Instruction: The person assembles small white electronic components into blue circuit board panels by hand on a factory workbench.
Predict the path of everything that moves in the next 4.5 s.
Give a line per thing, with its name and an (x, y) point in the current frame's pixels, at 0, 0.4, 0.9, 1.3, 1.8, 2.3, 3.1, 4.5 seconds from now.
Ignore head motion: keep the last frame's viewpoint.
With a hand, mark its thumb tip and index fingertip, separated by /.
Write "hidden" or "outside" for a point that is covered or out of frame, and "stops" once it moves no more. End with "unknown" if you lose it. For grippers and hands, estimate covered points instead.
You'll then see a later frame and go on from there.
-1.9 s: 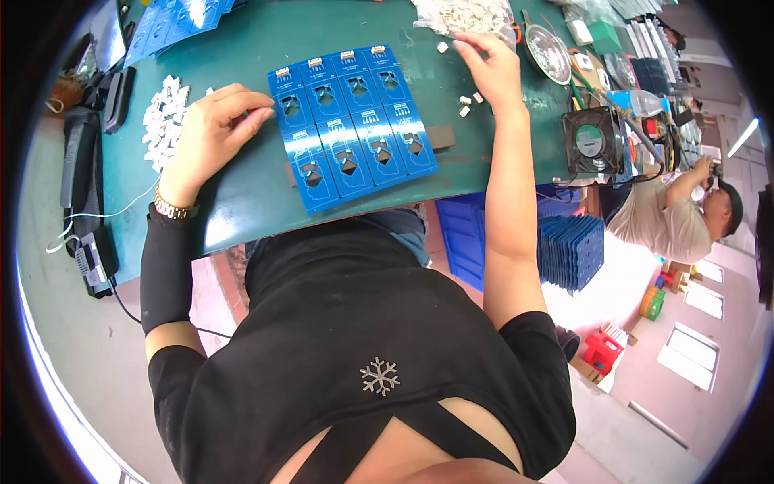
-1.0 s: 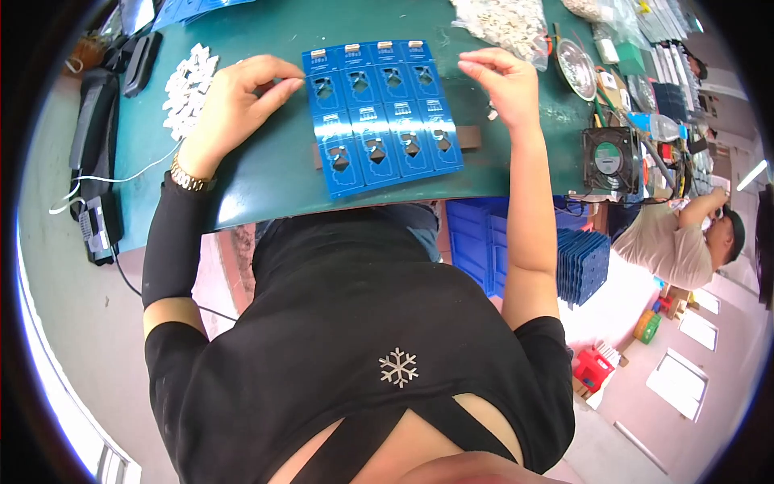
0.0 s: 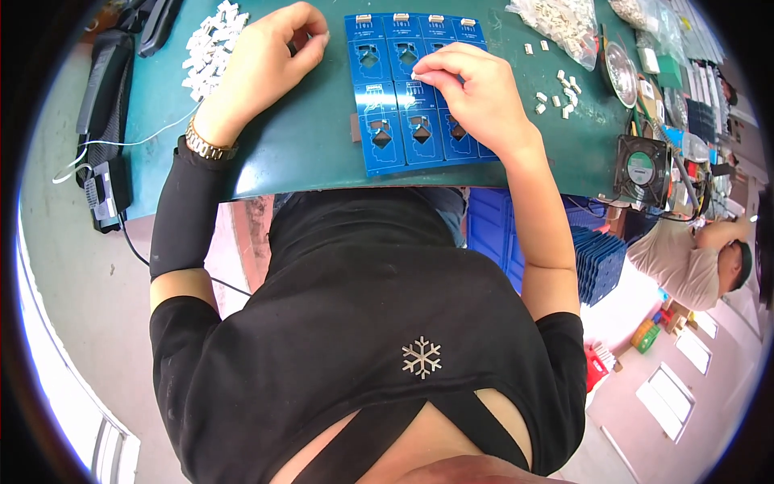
small white connector: (325, 34) (329, 20) (323, 20) (328, 26) (326, 22) (326, 38) (373, 83) (370, 79)
left hand: (321, 40)/(323, 32) (313, 34)/(319, 24) (315, 28)/(311, 17) (315, 36)/(311, 24) (314, 36)/(311, 30) (321, 42)/(326, 32) (361, 86)/(372, 76) (361, 81)/(368, 73)
right hand: (427, 73)/(420, 69) (420, 78)/(414, 76) (422, 77)/(416, 75) (422, 74)/(415, 73) (424, 79)/(416, 79) (496, 41)/(493, 23) (503, 39)/(504, 31) (472, 74)/(468, 63)

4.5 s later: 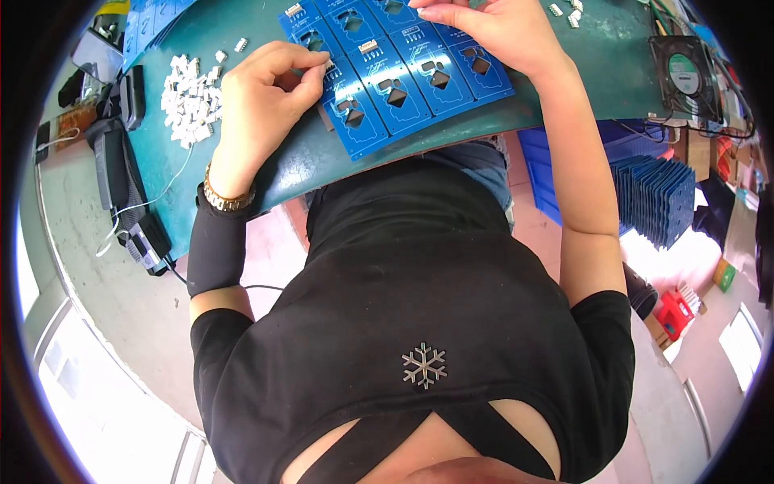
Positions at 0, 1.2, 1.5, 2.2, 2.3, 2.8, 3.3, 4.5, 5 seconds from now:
small white connector: (418, 10) (406, 28) stops
small white connector: hidden hidden hidden hidden hidden (567, 19) (532, 24) (446, 18) (445, 19)
left hand: (320, 69)/(323, 58) (321, 72)/(324, 59) (321, 74)/(326, 61) (320, 70)/(324, 60) (319, 70)/(323, 59) (322, 71)/(324, 60) (298, 91)/(330, 67) (241, 52)/(234, 39) (220, 70)/(217, 52)
right hand: (430, 12)/(420, 2) (421, 20)/(410, 20) (418, 24)/(407, 21) outside (513, 2)/(507, 0) (571, 27)/(570, 18) (540, 24)/(539, 14) (451, 13)/(442, 9) (451, 14)/(438, 11)

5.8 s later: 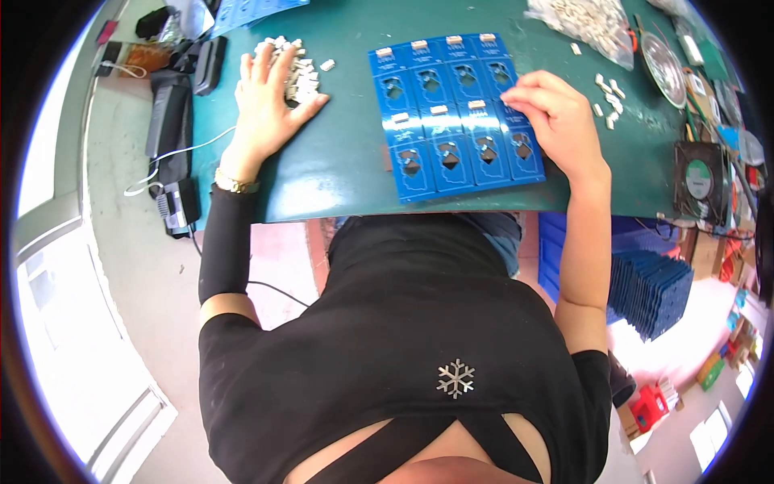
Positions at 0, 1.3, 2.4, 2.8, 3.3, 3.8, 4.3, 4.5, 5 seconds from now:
blue circuit board panel: (457, 114) (457, 112) outside outside outside outside stops
blue circuit board panel: (254, 10) (254, 10) (254, 10) (254, 10) (254, 10) (254, 10) outside outside (460, 102)
left hand: (319, 97)/(295, 46) (339, 86)/(340, 50) (340, 90)/(344, 49) (341, 93)/(345, 50) (340, 93)/(345, 50) (340, 93)/(345, 50) (340, 94)/(339, 58) (340, 90)/(341, 61) (331, 92)/(332, 71)
right hand: (514, 102)/(507, 97) (541, 177)/(535, 169) outside outside outside outside (285, 18)/(261, 3) (306, 20)/(263, 5) (504, 175)/(472, 152)

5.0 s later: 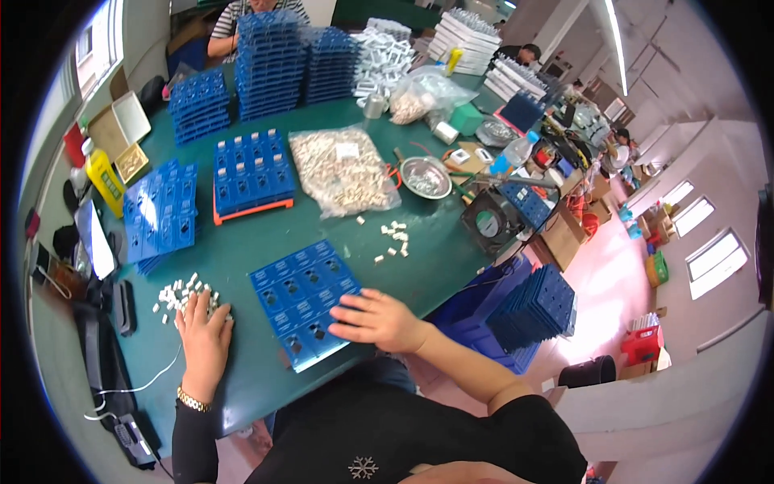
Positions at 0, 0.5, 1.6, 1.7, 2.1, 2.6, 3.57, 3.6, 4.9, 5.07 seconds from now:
blue circuit board panel: (310, 302) (302, 298) (324, 319) stops
small white connector: hidden hidden hidden hidden hidden (307, 248) (244, 276) (244, 276) (266, 285) (266, 285)
small white connector: hidden hidden (227, 291) (227, 292) (233, 290) (202, 308) (214, 314) (214, 313) (219, 321) (226, 315)
left hand: (224, 325)/(219, 308) (219, 330)/(214, 321) (238, 314)/(234, 306) (240, 316)/(236, 311) (250, 320)/(244, 318) (203, 311)/(201, 305) (215, 319)/(212, 313) (215, 319)/(212, 312) (215, 326)/(215, 320) (223, 320)/(223, 313)
right hand: (360, 331)/(333, 329) (345, 334)/(322, 335) (395, 230)/(396, 225) (399, 230)/(398, 225) (410, 230)/(410, 224) (317, 249)/(312, 242) (252, 270)/(247, 268) (253, 271)/(248, 269) (362, 218)/(365, 208) (362, 216)/(364, 211)

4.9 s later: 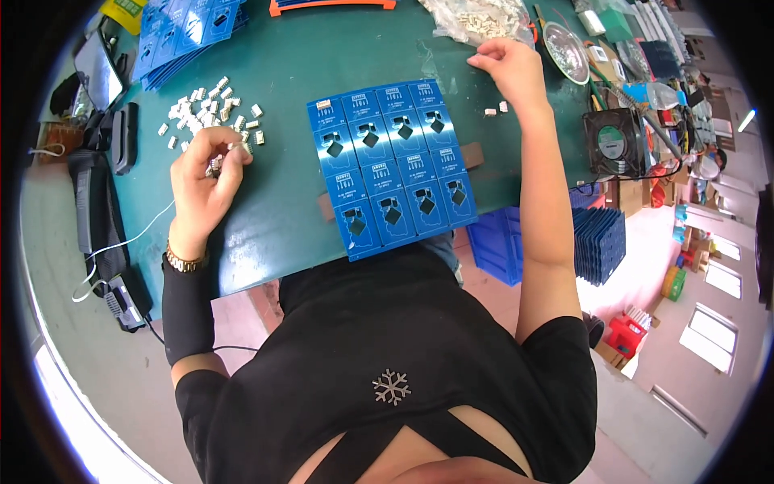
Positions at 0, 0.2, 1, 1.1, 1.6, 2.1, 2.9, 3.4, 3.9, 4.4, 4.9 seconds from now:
small white connector: (243, 146) (256, 138) (359, 79) (363, 80) (360, 84) (340, 86) (350, 85) (363, 89) stops
small white connector: hidden (482, 57) (391, 88) (391, 88) (389, 89) (386, 89) (390, 95) (396, 90) stops
left hand: (237, 153)/(239, 145) (250, 145)/(252, 135) (352, 80)/(351, 73) (351, 82)/(351, 73) (350, 86)/(350, 79) (333, 74)/(334, 81) (340, 83)/(345, 78) (353, 91)/(355, 84) (351, 88)/(349, 78) (356, 91)/(355, 84) (350, 91)/(350, 85)
right hand: (474, 58)/(481, 49) (476, 55)/(479, 52) (393, 84)/(385, 80) (392, 86)/(385, 81) (393, 87)/(387, 83) (381, 106)/(379, 97) (382, 99)/(391, 79) (500, 114)/(500, 108) (491, 115)/(492, 105) (506, 109)/(509, 102) (502, 109)/(506, 101)

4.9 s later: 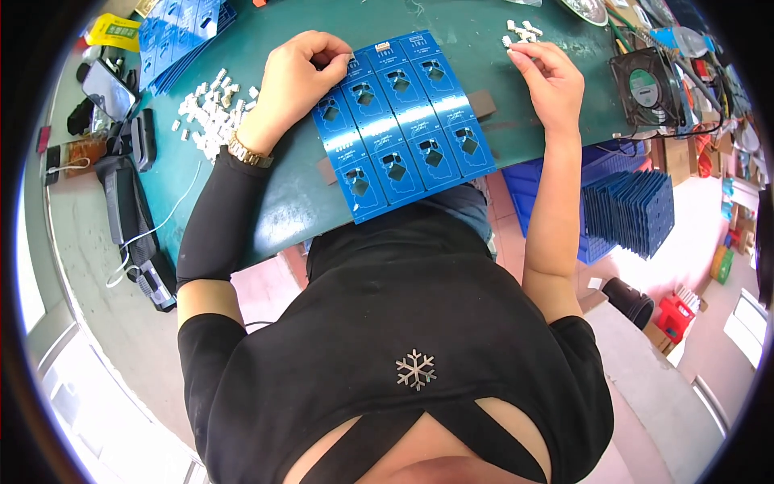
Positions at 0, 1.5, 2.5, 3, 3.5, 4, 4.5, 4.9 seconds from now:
small white connector: (509, 51) (409, 35) (408, 39) (419, 36) (411, 37) stops
small white connector: hidden hidden hidden hidden (254, 101) (331, 132) (345, 135) (342, 137)
small white connector: hidden hidden hidden hidden hidden (506, 23) (509, 25) (438, 46)
left hand: (343, 58)/(344, 53) (311, 75)/(342, 59) (313, 74)/(346, 57) (330, 68)/(355, 53) (247, 101)/(250, 92) (324, 136)/(320, 128) (340, 140)/(336, 133) (335, 140)/(333, 136)
right hand: (512, 54)/(514, 46) (420, 36)/(410, 33) (425, 37)/(416, 34) (433, 38)/(421, 18) (517, 28)/(513, 23) (511, 26)/(511, 19) (512, 24)/(511, 18) (448, 48)/(439, 39)

